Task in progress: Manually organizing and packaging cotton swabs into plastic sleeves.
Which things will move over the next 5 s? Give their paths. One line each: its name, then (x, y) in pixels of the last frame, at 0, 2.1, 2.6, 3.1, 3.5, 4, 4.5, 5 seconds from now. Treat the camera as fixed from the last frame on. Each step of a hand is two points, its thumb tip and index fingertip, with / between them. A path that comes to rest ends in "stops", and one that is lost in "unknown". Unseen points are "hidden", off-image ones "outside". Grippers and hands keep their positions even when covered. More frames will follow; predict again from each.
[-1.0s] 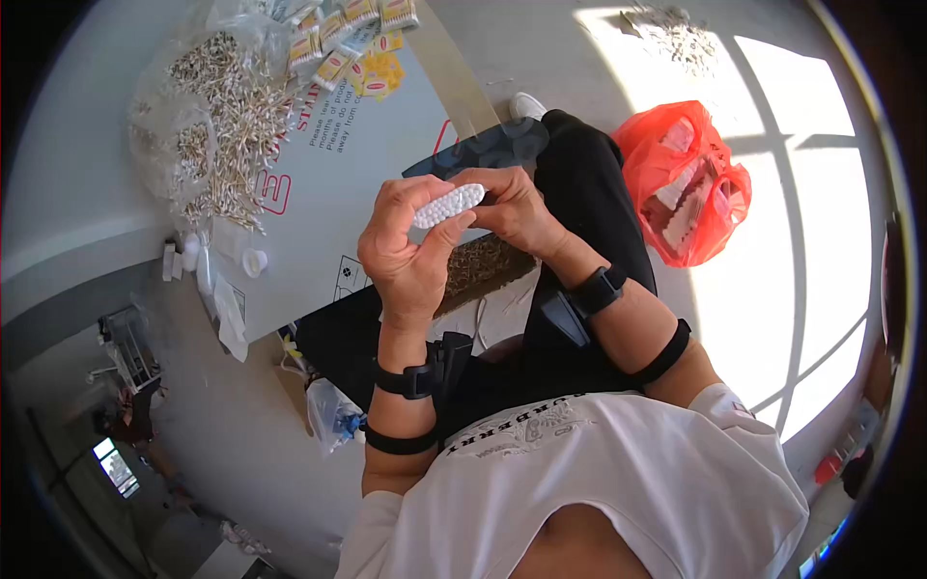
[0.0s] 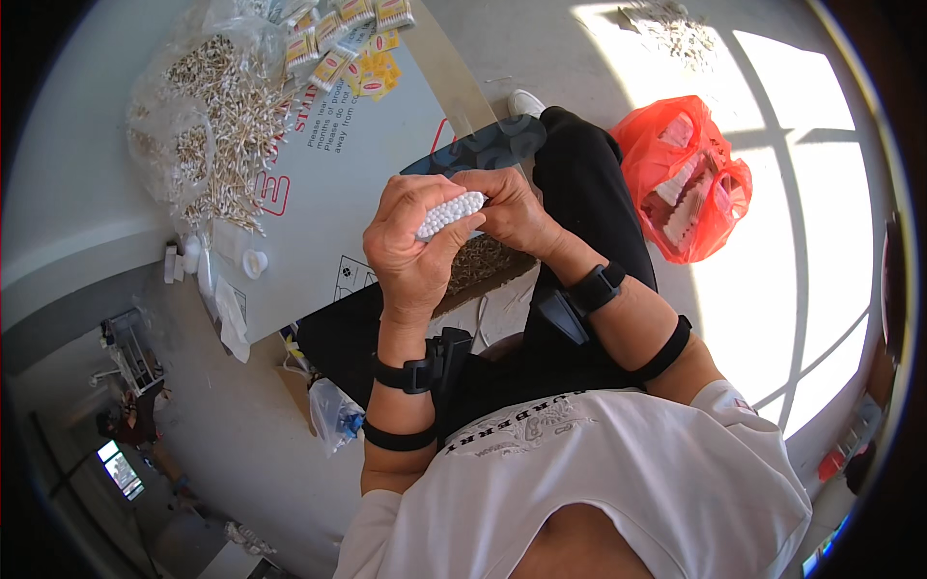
cotton swab pack with yellow label: (450, 214) (405, 200) (414, 207) (425, 200) (387, 117) (393, 72) (344, 28) (300, 49)
left hand: (481, 215)/(459, 190) (375, 185)/(375, 180) (378, 196)/(393, 188) (394, 191)/(403, 183) (369, 98)/(368, 86) (414, 99)/(374, 54) (342, 47)/outside (222, 274)/(221, 277)
right hand: (443, 223)/(435, 205) (443, 219)/(434, 201) (439, 216)/(449, 221) (444, 199)/(456, 212) (462, 177)/(468, 189) (466, 169)/(469, 181) (472, 168)/(475, 178) (471, 162)/(473, 171)

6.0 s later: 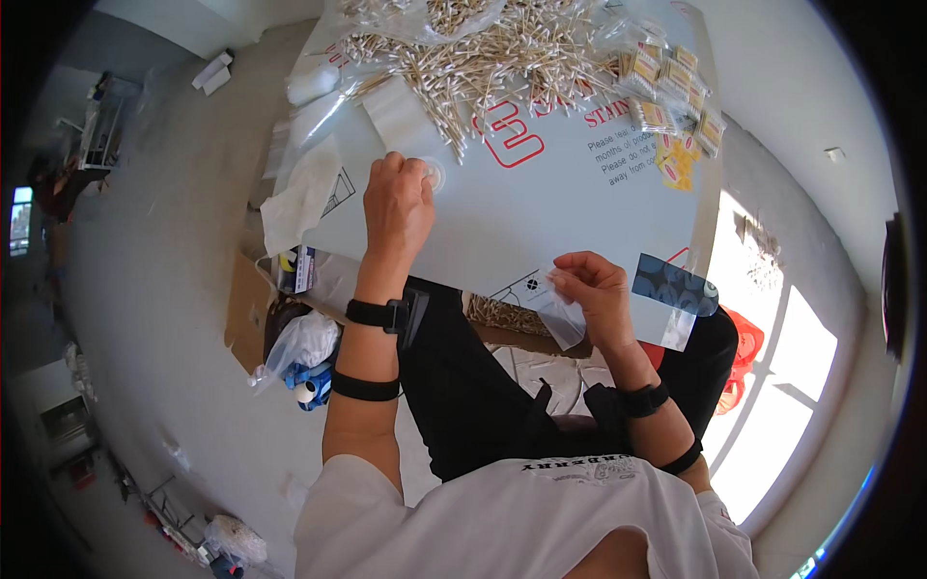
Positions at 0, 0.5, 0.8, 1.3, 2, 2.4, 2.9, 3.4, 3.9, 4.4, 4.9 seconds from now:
clear plastic sleeve: (559, 310) (606, 319) (633, 324) (674, 332) (684, 331) (715, 311) (722, 291) (714, 297) (691, 291) (703, 299) (718, 299)
left hand: (419, 180)/(422, 171) (409, 172)/(408, 172) (598, 325)/(600, 317) (639, 327)/(632, 329) (664, 315)/(659, 321) (691, 303)/(692, 302) (710, 270)/(715, 273) (696, 271)/(704, 271) (675, 261)/(677, 257) (679, 197)/(676, 189) (682, 138)/(670, 118)
right hand: (556, 281)/(554, 263) (605, 291)/(608, 295) (604, 327)/(615, 323) (656, 326)/(655, 332) (679, 328)/(675, 333) (696, 335)/(689, 335) (705, 289)/(699, 290) (689, 294)/(682, 297) (655, 288)/(651, 297) (679, 314)/(677, 330) (695, 137)/(696, 143)

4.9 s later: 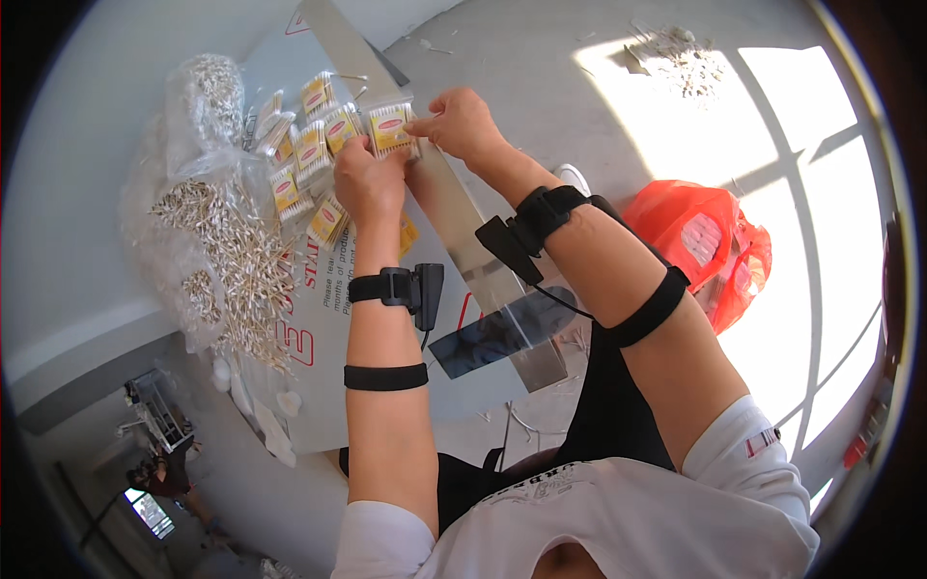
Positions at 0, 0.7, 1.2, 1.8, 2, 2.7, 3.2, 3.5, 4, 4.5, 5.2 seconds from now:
cotton swab pack with yellow label: (391, 129) (459, 238) (463, 251) (474, 246) (477, 246) (484, 250) (481, 249) (476, 257) (467, 262) (470, 266) (453, 257)
left hand: (401, 149)/(375, 149) (457, 244)/(434, 237) (450, 259)/(443, 245) (446, 259)/(445, 248) (452, 258)/(451, 252) (465, 268)/(458, 262) (481, 262)/(461, 243) (476, 263)/(464, 250) (470, 265)/(454, 255) (472, 270)/(464, 251) (467, 266)/(448, 249)
right hand: (411, 129)/(429, 121) (476, 240)/(475, 230) (481, 239)/(479, 237) (478, 255)/(468, 231) (480, 254)/(473, 232) (486, 257)/(480, 237) (490, 250)/(484, 232) (488, 262)/(481, 239) (484, 266)/(470, 249) (486, 273)/(473, 245) (482, 258)/(464, 225)

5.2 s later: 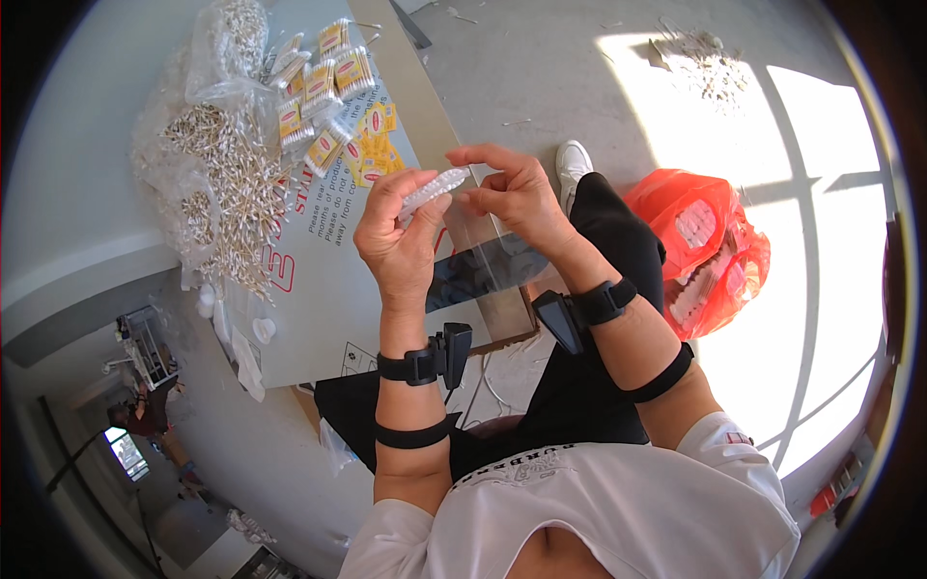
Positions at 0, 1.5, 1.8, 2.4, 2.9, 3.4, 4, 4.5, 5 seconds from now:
cotton swab pack with yellow label: (435, 188) (453, 187) (440, 141) (396, 67) stops
small bunch of cotton swabs: hidden hidden hidden hidden hidden hidden (358, 244) (383, 241) (393, 270)
left hand: (446, 198)/(429, 177) (446, 200)/(435, 169) (429, 166)/(438, 138) (385, 100)/(377, 80) (301, 237)/(274, 207) (294, 207)/(257, 185) (361, 286)/(327, 262) (379, 275)/(348, 271) (347, 266)/(337, 262)
right hand: (464, 197)/(451, 162) (474, 153)/(453, 169) (497, 140)/(480, 144) (482, 159)/(475, 161) (312, 208)/(310, 187) (300, 184)/(303, 170) (387, 260)/(375, 244) (409, 253)/(411, 249) (416, 266)/(414, 263)

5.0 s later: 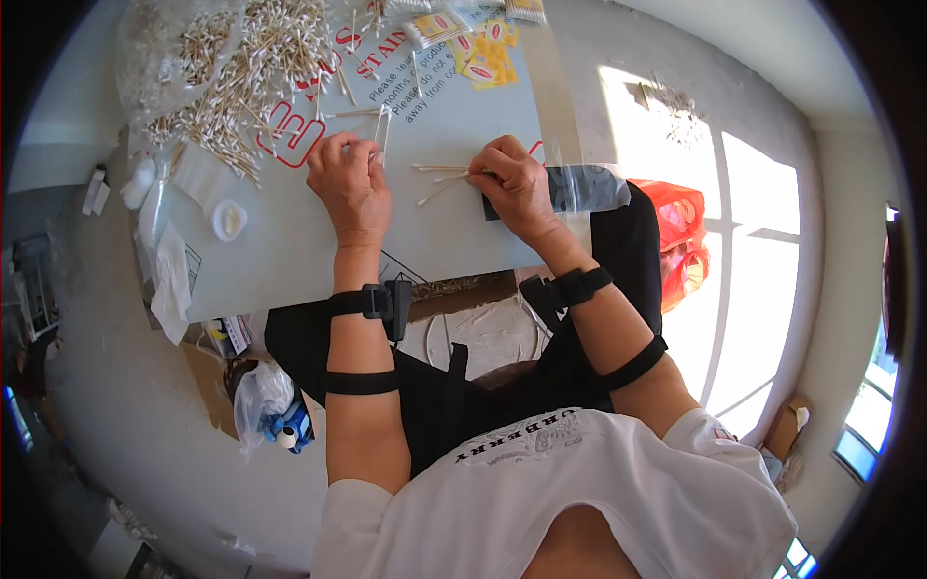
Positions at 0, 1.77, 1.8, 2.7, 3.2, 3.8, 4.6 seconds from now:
small bunch of cotton swabs: (446, 175) (447, 189) (447, 189) (435, 190) (427, 192) (432, 189) (425, 193)
left hand: (378, 162)/(376, 150) (453, 218)/(414, 167) (453, 218)/(414, 167) (415, 207)/(413, 199) (407, 203)/(405, 188) (380, 183)/(383, 163) (375, 158)/(373, 150)
right hand: (476, 177)/(477, 173) (452, 184)/(452, 176) (452, 181)/(451, 174) (452, 183)/(454, 177) (449, 178)/(451, 172) (472, 276)/(477, 268) (443, 189)/(443, 183)

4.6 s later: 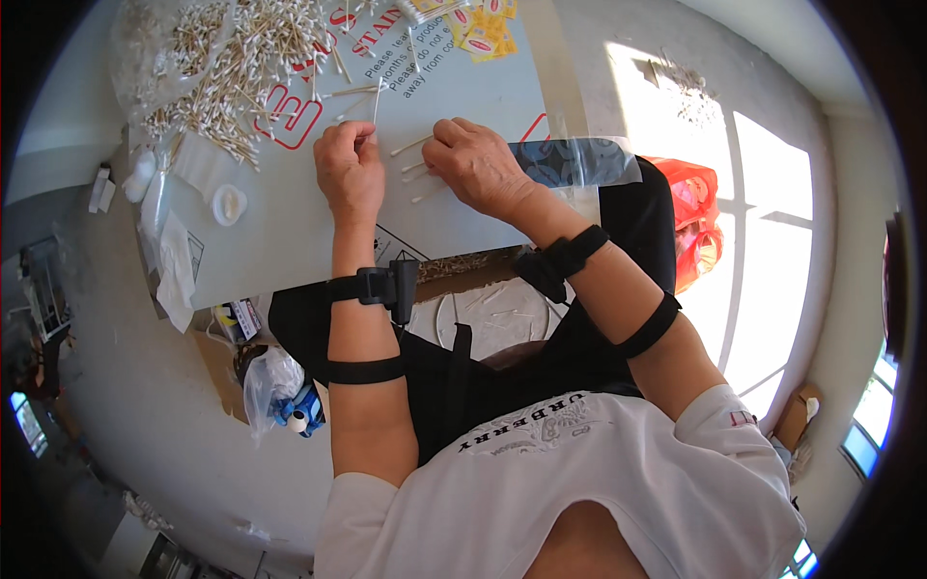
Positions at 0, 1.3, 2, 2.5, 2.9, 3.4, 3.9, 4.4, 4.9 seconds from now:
wooden cotton swab: (352, 91) (352, 91) (364, 82) (372, 77) (403, 121) (398, 134) stops
left hand: (373, 137)/(371, 130) (423, 151)/(421, 146) (391, 143)/(389, 137) (399, 152)/(399, 145) (318, 92)/(311, 84) (314, 93)/(309, 90) (327, 88)/(310, 102) (310, 103)/(305, 107) (302, 80)/(307, 72)
right hand: (443, 165)/(443, 160) (463, 197)/(457, 129) (414, 69)/(423, 67) (395, 82)/(402, 80) (427, 123)/(435, 122) (424, 129)/(428, 124) (428, 123)/(434, 119) (429, 121)/(435, 120) (436, 126)/(422, 104)

